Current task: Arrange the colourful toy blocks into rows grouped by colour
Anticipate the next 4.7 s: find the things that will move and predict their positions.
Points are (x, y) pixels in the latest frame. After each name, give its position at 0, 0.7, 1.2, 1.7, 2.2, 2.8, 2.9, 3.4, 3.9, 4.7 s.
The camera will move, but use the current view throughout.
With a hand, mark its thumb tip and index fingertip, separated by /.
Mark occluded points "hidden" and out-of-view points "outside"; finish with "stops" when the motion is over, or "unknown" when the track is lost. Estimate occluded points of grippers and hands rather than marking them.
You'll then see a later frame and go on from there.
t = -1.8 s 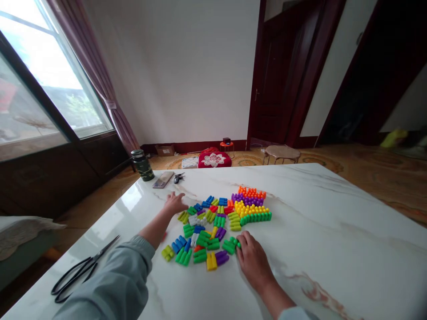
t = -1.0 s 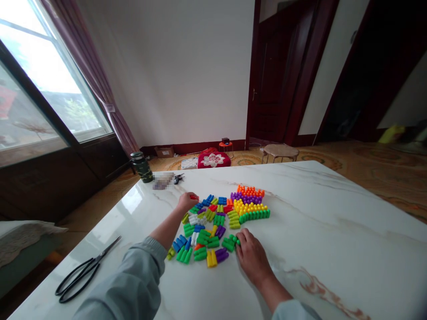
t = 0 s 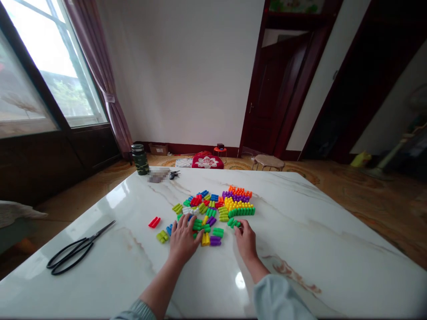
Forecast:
green toy block: (234, 223) (233, 214) stops
green toy block: (206, 228) (206, 228) (206, 228) (202, 226) (206, 225) (242, 217) (241, 216) stops
right hand: (236, 226)/(235, 222) (236, 216)/(237, 213) (226, 223)/(225, 222) (208, 229)/(201, 226) (210, 225)/(207, 223) (244, 219)/(245, 214) (243, 218)/(244, 214) (243, 216)/(244, 216) (239, 220)/(236, 221) (226, 228)/(223, 224)

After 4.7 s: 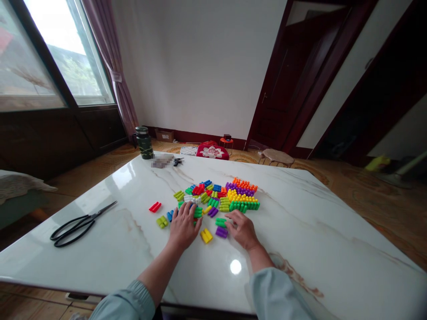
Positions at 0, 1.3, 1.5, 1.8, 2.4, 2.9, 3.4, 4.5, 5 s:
green toy block: (221, 222) (262, 209) (261, 208) (253, 209) (252, 209) (255, 206) stops
green toy block: (198, 212) (198, 212) (198, 212) (198, 212) (198, 212) (198, 212) (198, 212) (226, 219) (224, 218)
left hand: (200, 217)/(198, 205) (198, 218)/(197, 205) (198, 217)/(197, 205) (198, 218)/(197, 205) (198, 218)/(197, 205) (198, 218)/(197, 205) (198, 218)/(197, 206) (211, 215)/(219, 207) (208, 206)/(219, 204)
right hand: (228, 221)/(225, 216) (263, 209)/(257, 206) (259, 209)/(259, 206) (255, 211)/(255, 207) (254, 212)/(255, 208) (250, 214)/(246, 211) (235, 220)/(233, 218) (231, 222)/(226, 218) (232, 222)/(226, 219)

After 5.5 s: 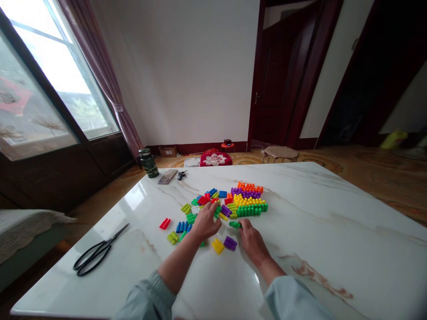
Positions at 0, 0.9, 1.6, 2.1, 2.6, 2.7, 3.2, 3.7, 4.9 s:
green toy block: (235, 224) (233, 232) (232, 231) (242, 227) (268, 213) (265, 211) (259, 210) stops
green toy block: (217, 212) (222, 233) (217, 227) (214, 222) hidden hidden hidden (214, 223) hidden
left hand: (216, 219)/(220, 207) (218, 228)/(222, 225) (218, 229)/(225, 227) (215, 230)/(224, 226) stops
right hand: (242, 228)/(237, 226) (239, 230)/(232, 222) (235, 233)/(230, 231) (248, 228)/(242, 224) (275, 214)/(272, 210) (273, 213)/(270, 208) (262, 212)/(258, 206) (263, 210)/(258, 209) (264, 212)/(260, 210)

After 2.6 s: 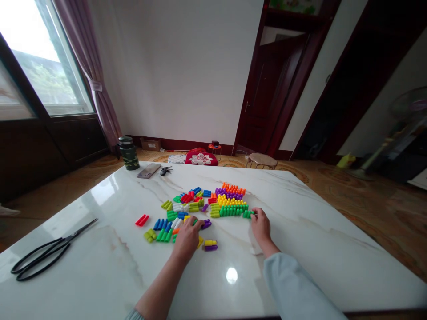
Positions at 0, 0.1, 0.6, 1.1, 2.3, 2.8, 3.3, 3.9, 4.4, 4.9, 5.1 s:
purple toy block: (210, 248) (210, 248) (210, 248) (210, 248) (210, 248) (210, 248) (210, 248) (202, 231) stops
green toy block: (248, 214) (245, 212) (240, 210) (239, 211) (240, 212) (244, 212) (247, 212) stops
green toy block: hidden hidden hidden (195, 221) hidden (195, 222) (194, 222) (193, 223) (204, 228) (224, 217) (224, 216)
left hand: (195, 228)/(205, 224) (195, 228)/(205, 224) (195, 228)/(205, 224) (195, 228)/(204, 224) (195, 228)/(204, 224) (195, 229)/(204, 224) (196, 227)/(204, 222) (189, 221)/(196, 212) (201, 233)/(210, 222) (201, 226)/(204, 214) (199, 225)/(203, 214)
right hand: (253, 215)/(251, 211) (252, 214)/(250, 210) (242, 213)/(239, 207) (244, 211)/(239, 210) (244, 213)/(240, 211) (236, 214)/(231, 213) (215, 220)/(210, 213) (209, 230)/(210, 222) (203, 234)/(205, 223) (224, 223)/(225, 218) (229, 220)/(229, 216)

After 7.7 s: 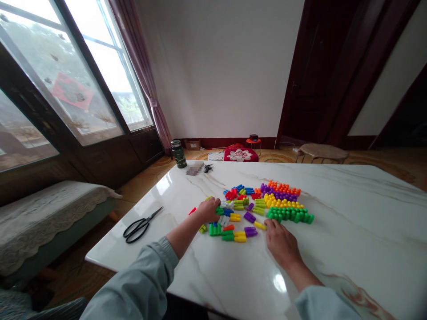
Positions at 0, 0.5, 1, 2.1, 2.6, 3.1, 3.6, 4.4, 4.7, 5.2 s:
yellow toy block: (240, 236) (240, 236) hidden (246, 237) (246, 234) (252, 235) (252, 223) (258, 228) stops
purple toy block: (250, 231) (250, 231) hidden (250, 230) (247, 224) (252, 221) hidden hidden hidden hidden
green toy block: (228, 236) (228, 236) hidden (237, 243) (237, 239) (236, 237) (242, 225) (245, 222) stops
green three-peg toy block: (215, 229) (215, 229) (215, 229) (229, 251) (231, 245) (229, 243) (242, 244) (251, 242) (273, 249) (304, 225)
green toy block: (220, 211) (221, 199) (254, 225) hidden hidden hidden (235, 229) (237, 224) stops
left hand: (219, 217)/(220, 207) (221, 203)/(223, 201) (252, 228)/(256, 226) (232, 253)/(234, 245) (236, 246)/(237, 232) (233, 243)/(239, 236) (241, 231)/(241, 215) (244, 243)/(233, 215) stops
right hand: (270, 229)/(264, 225) (268, 228)/(264, 220) (264, 229)/(259, 225) (260, 235)/(257, 220) (253, 244)/(250, 232) (255, 238)/(247, 229) (255, 236)/(251, 217) (247, 252)/(246, 235) (273, 250)/(271, 242) (306, 223)/(305, 221)

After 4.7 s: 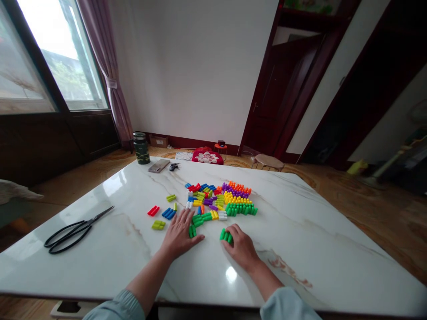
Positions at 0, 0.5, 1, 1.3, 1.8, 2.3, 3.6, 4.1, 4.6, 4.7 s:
yellow toy block: (214, 215) (214, 215) (214, 215) (214, 215) (214, 215) (214, 215) (213, 217) (197, 208) stops
green toy block: (207, 217) (207, 217) (207, 217) (207, 217) (207, 217) (217, 225) (215, 231) (211, 235) stops
green three-peg toy block: (226, 236) (250, 216) (249, 210) (249, 210) (249, 210) (249, 210) (249, 210) (249, 210) hidden hidden
green toy block: (198, 220) (198, 220) (198, 220) (198, 220) (198, 220) (206, 231) (208, 227) stops
right hand: (226, 238)/(225, 232) (252, 214)/(252, 213) (247, 215)/(247, 219) (241, 218)/(238, 219) (212, 226)/(201, 215) (213, 240)/(202, 231) (212, 227)/(220, 215) (212, 225)/(213, 214) (241, 215)/(243, 214) (240, 214)/(242, 214)

